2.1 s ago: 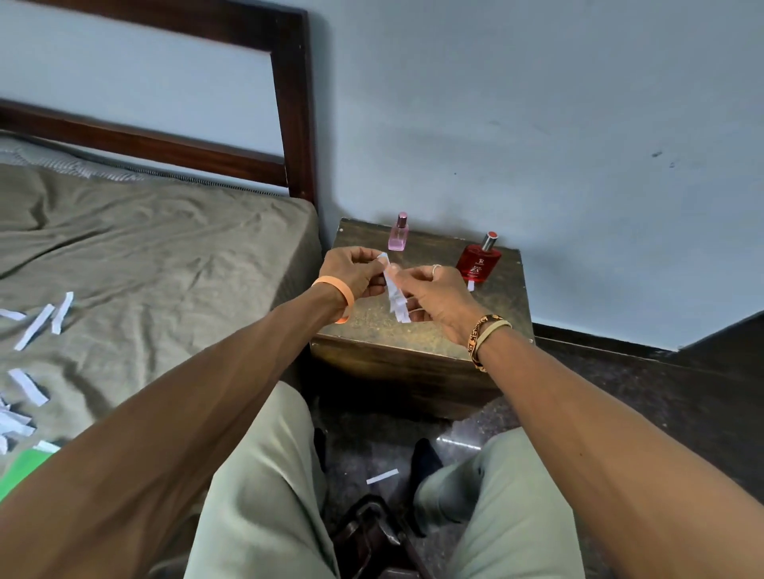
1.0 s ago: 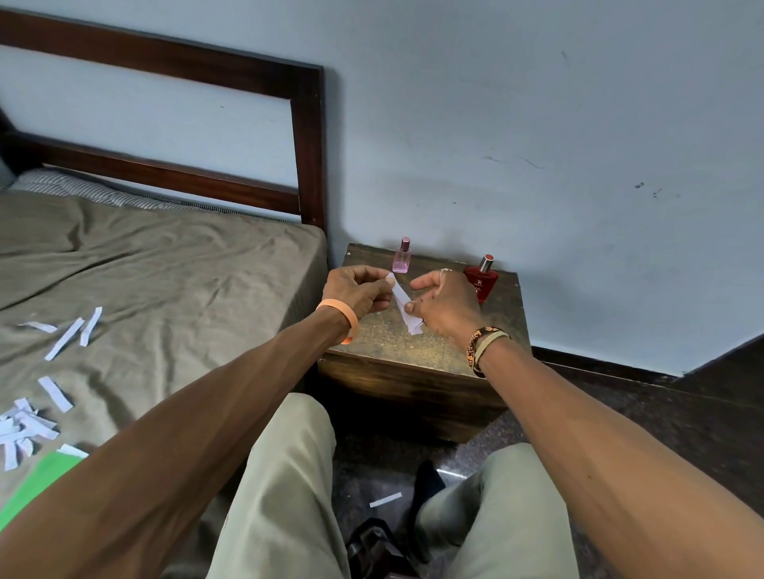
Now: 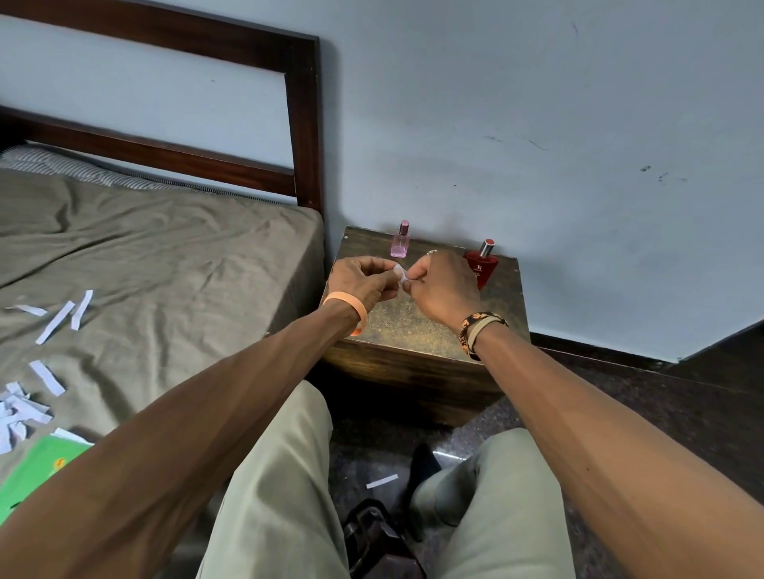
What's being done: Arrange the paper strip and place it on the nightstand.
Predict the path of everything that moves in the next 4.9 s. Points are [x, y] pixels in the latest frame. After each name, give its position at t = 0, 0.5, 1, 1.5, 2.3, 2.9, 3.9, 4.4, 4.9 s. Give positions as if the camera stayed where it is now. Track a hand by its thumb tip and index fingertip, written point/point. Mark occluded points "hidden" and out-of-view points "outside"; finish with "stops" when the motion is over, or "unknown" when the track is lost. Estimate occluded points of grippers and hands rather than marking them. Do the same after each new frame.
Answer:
narrow white paper strip: [401, 275] [404, 289] [415, 280] [420, 300] [413, 317] [384, 328] [363, 305] [402, 308] [434, 332]
wider torn white paper strip: [410, 294] [407, 279] hidden hidden hidden hidden [341, 312] [349, 303] [357, 293]
left hand: [401, 273]/[399, 269] [394, 271]/[392, 266] [402, 267]/[400, 261] [408, 280]/[406, 273] [393, 290]/[391, 293] [365, 307]/[365, 307] [349, 293]/[348, 292] [402, 289]/[399, 291] [433, 311]/[429, 309]
right hand: [404, 281]/[406, 283] [412, 289]/[403, 296] [428, 314]/[410, 292] [404, 294]/[403, 293] [388, 297]/[397, 307] [370, 307]/[374, 315] [359, 291]/[362, 294] [394, 292]/[402, 292] [423, 318]/[439, 305]

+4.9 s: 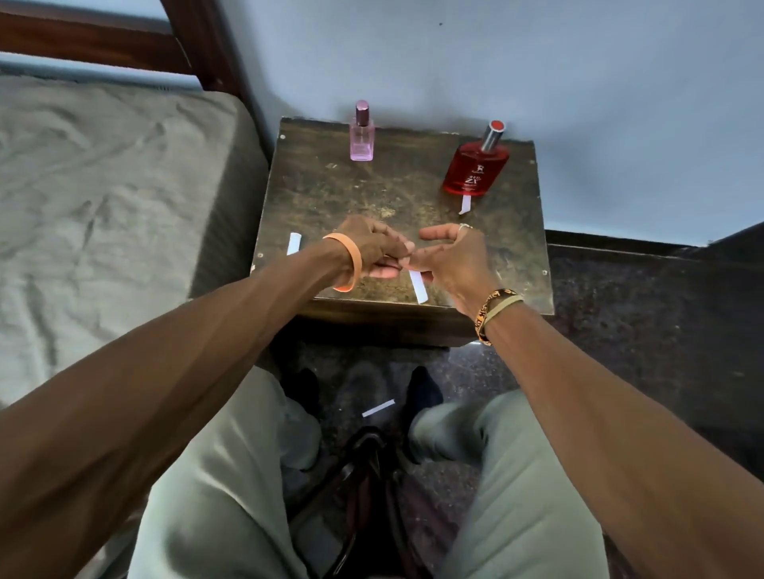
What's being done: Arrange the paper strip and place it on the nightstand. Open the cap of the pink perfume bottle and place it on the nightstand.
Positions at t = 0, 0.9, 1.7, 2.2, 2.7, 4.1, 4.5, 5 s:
narrow white paper strip: [417, 282] [392, 259] stops
pink perfume bottle: [362, 141] [362, 141] [362, 141] [362, 141] [361, 145] [493, 256] [483, 271] [479, 266]
pink perfume cap: [362, 113] [362, 113] [362, 113] [362, 113] [362, 118] [512, 232] [501, 253] [496, 257]
left hand: [413, 251]/[407, 249] [393, 228]/[392, 229] [372, 203]/[369, 204] [336, 155]/[328, 144] [359, 155]/[355, 135] [474, 262]/[499, 240] [484, 269]/[498, 252] [500, 268]/[504, 243]
right hand: [400, 264]/[422, 239] [383, 272]/[400, 257] [407, 256]/[418, 246] [392, 163]/[404, 147] [357, 141]/[359, 122] [492, 250]/[503, 242] [476, 266]/[494, 261] [486, 271]/[484, 287]

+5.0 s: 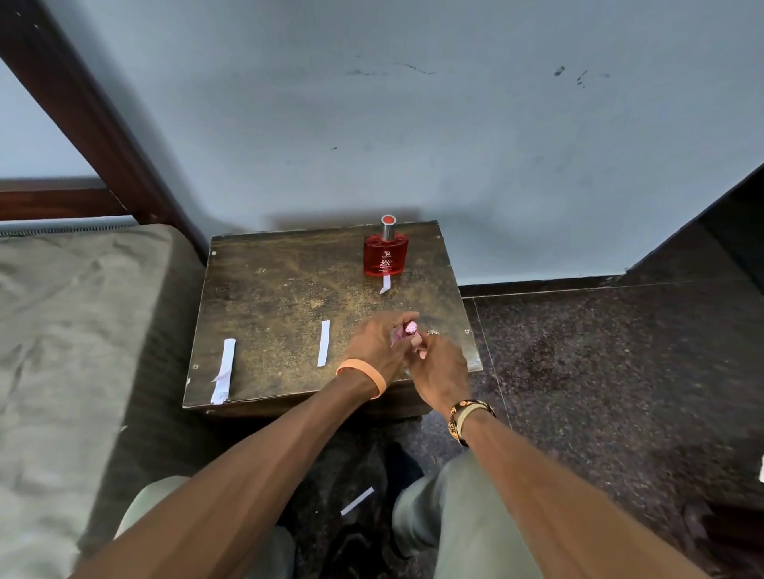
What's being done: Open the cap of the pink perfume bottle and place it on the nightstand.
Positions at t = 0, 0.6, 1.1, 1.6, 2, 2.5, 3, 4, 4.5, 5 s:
pink perfume cap: [409, 330] [411, 331] [409, 331] [410, 330] [411, 330] [411, 331] [409, 333] [399, 309] [247, 272] [223, 296]
left hand: [416, 339]/[416, 315] [412, 337]/[418, 319] [412, 340]/[418, 309] [406, 337]/[410, 312] [410, 339]/[415, 312] [409, 342]/[414, 318] [407, 341]/[414, 332] [401, 321]/[405, 301] [250, 283]/[254, 264] [223, 309]/[227, 292]
right hand: [407, 343]/[409, 358] [411, 350]/[410, 363] [404, 342]/[407, 357] [403, 345]/[407, 357] [403, 346]/[407, 359] [396, 354]/[408, 338] [402, 353]/[401, 322] [393, 327]/[395, 293] [264, 293]/[238, 266] [227, 311]/[218, 294]

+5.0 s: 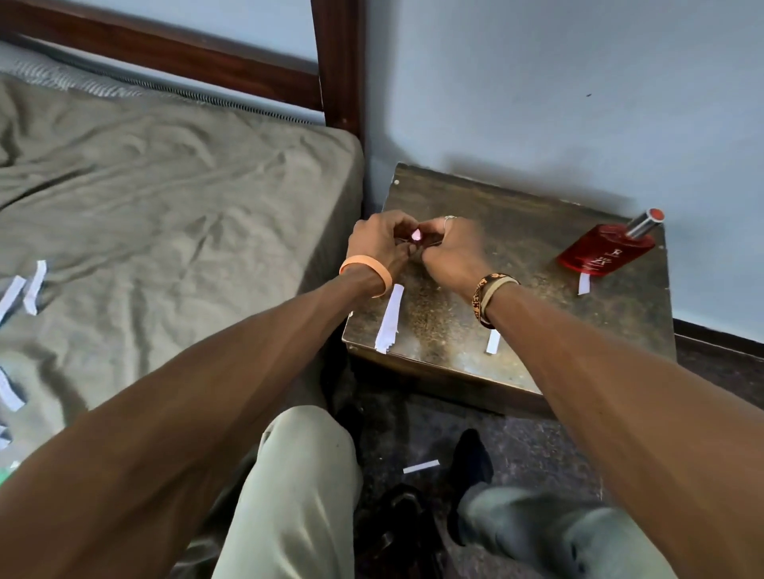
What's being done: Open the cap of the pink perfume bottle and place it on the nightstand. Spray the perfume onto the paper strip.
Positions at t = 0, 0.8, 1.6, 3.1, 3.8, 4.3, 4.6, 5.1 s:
narrow white paper strip: [493, 340] [493, 340] [500, 324] [492, 342] [520, 335] [621, 316] [610, 364] [583, 374]
left hand: [408, 250]/[417, 233] [396, 247]/[403, 215] [505, 317]/[510, 302] [496, 326]/[501, 308] [526, 304]/[523, 303] [613, 276]/[619, 279] [612, 340]/[625, 340] [586, 349]/[594, 348]
right hand: [414, 255]/[407, 232] [448, 258]/[440, 233] [528, 320]/[522, 282] [491, 339]/[509, 338] [515, 318]/[520, 322] [637, 304]/[643, 295] [647, 368]/[657, 332] [607, 366]/[610, 360]

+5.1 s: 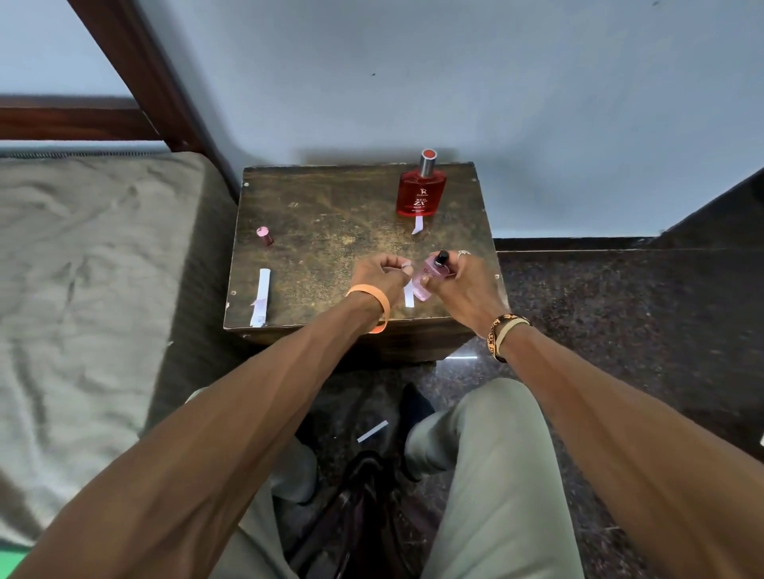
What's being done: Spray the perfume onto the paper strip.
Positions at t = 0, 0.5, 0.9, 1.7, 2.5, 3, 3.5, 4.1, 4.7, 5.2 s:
narrow white paper strip: [408, 290] [371, 270] [302, 219] [329, 166] [339, 202] [338, 209] [328, 212] [342, 218] [330, 211] [330, 232]
pink perfume bottle: [430, 278] [401, 244] [416, 259] [552, 380] [465, 386] [394, 387] [403, 365] [376, 297] [361, 325] [371, 312]
left hand: [410, 271]/[411, 268] [370, 244]/[370, 237] [291, 179]/[292, 167] [323, 121]/[329, 104] [329, 159]/[334, 151] [327, 166]/[332, 158] [317, 174]/[323, 163] [338, 187]/[339, 171] [329, 195]/[328, 183] [324, 198]/[324, 189]
right hand: [425, 278]/[425, 273] [389, 225]/[395, 192] [387, 205]/[378, 116] [541, 328]/[394, 151] [433, 367]/[369, 222] [338, 391]/[359, 252] [341, 353]/[368, 221] [351, 283]/[341, 196] [331, 313]/[319, 241] [347, 302]/[329, 210]

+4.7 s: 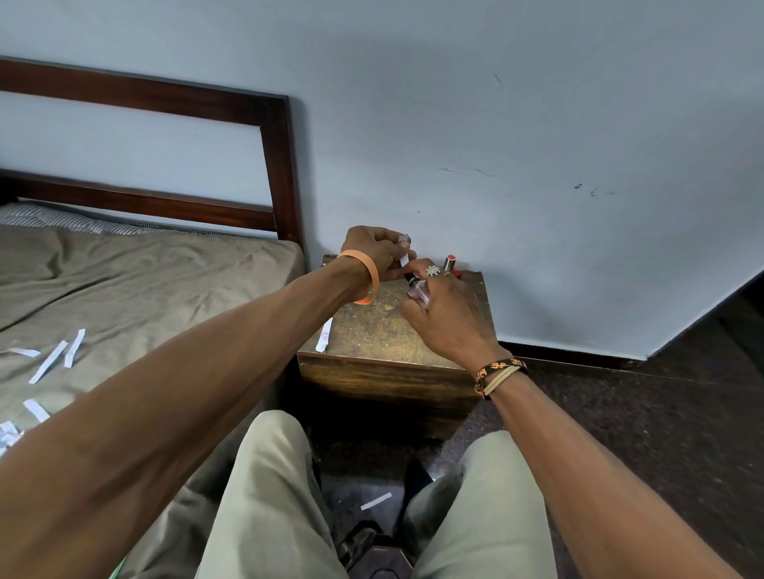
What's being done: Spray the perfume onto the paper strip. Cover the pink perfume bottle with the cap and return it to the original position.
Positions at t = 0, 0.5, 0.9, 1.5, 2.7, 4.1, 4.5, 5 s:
narrow white paper strip: [405, 258] [402, 269] [403, 272] [399, 287] [450, 342] [401, 281] [381, 265] [366, 269]
pink perfume bottle: [420, 294] [425, 288] [427, 290] [438, 295] [467, 333] [452, 336] [452, 336] hidden
left hand: [406, 251]/[407, 246] [403, 253]/[403, 249] [402, 255]/[403, 250] [401, 272]/[402, 266] [455, 329]/[456, 327] [397, 270]/[397, 265] [379, 252]/[375, 248] [364, 258]/[361, 256]
right hand: [405, 293]/[403, 264] [412, 290]/[410, 252] [412, 289]/[410, 256] [423, 298]/[428, 289] [459, 335]/[461, 321] [402, 267]/[400, 270] [380, 250]/[381, 259] [367, 258]/[367, 265]

